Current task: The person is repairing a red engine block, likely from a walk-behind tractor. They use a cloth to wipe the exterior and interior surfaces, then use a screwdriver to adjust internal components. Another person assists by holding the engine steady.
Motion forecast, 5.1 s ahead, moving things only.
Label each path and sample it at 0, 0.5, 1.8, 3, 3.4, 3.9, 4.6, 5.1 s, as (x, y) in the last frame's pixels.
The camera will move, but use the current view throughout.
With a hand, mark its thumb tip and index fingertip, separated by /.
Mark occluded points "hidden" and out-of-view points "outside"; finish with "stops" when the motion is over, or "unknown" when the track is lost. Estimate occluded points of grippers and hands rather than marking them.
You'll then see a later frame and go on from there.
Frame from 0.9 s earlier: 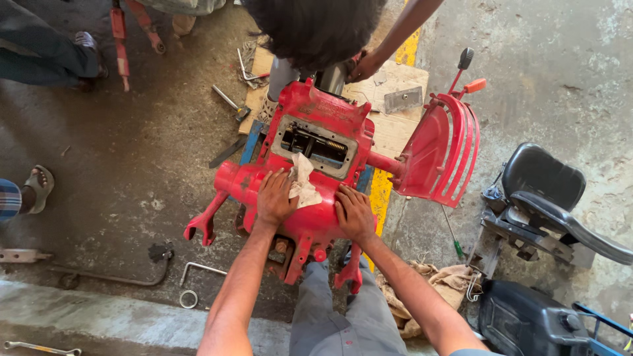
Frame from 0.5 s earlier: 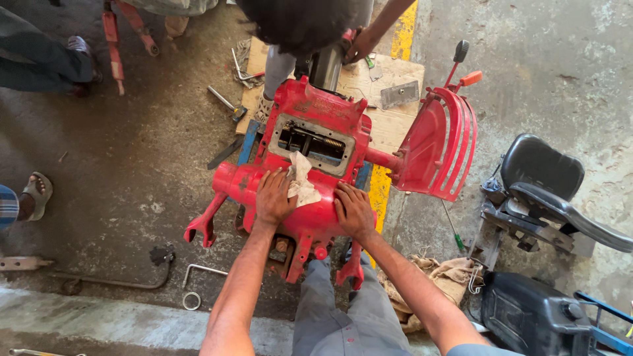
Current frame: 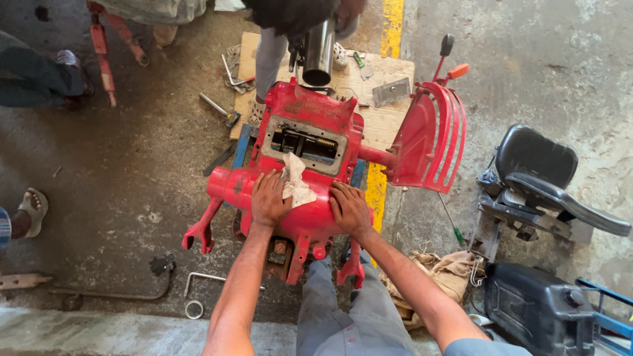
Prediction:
crumpled white cloth: (296, 182) (293, 181) (537, 149) outside outside (562, 36) outside (442, 59)
left hand: (289, 190)/(283, 175) (283, 191)/(280, 173) (531, 166)/(538, 148) outside outside (582, 16)/(564, 31) outside (437, 61)/(428, 64)
right hand: (332, 200)/(332, 189) (328, 199)/(329, 188) (549, 133)/(532, 126) outside outside (561, 25)/(518, 53) outside (467, 15)/(458, 37)

